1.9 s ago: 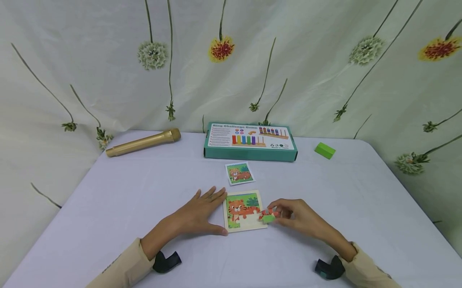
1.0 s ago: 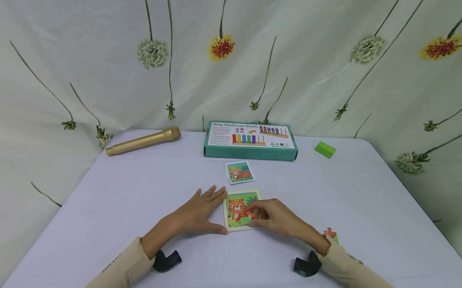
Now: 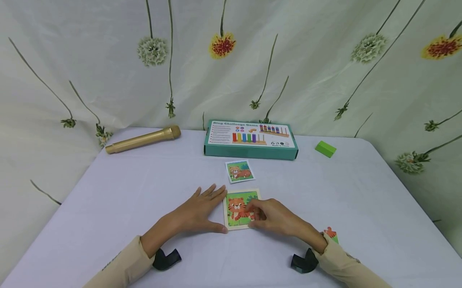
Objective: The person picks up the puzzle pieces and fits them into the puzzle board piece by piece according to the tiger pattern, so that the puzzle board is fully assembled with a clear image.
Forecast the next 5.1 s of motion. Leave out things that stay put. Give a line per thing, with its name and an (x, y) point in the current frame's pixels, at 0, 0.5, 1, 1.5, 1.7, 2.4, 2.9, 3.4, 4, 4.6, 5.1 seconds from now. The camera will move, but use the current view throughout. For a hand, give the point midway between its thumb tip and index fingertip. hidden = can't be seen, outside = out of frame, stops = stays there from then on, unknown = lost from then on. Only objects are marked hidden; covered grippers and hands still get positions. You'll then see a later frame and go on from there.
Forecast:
right hand: (238, 219) (239, 219) (239, 219) (240, 220) (240, 220) (243, 219) (268, 221) (292, 223) (314, 228) (319, 232) (319, 232)

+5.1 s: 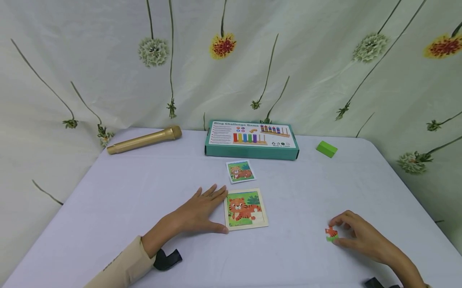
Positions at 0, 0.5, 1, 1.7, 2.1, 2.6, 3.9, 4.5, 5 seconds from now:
orange and green tiger puzzle corner piece: (332, 234) (331, 230) (332, 223) (328, 219) (321, 216) (302, 213) (260, 215) stops
right hand: (321, 233) (320, 229) (320, 226) (318, 219) (310, 211) (293, 209) (253, 210) (249, 212) (248, 213)

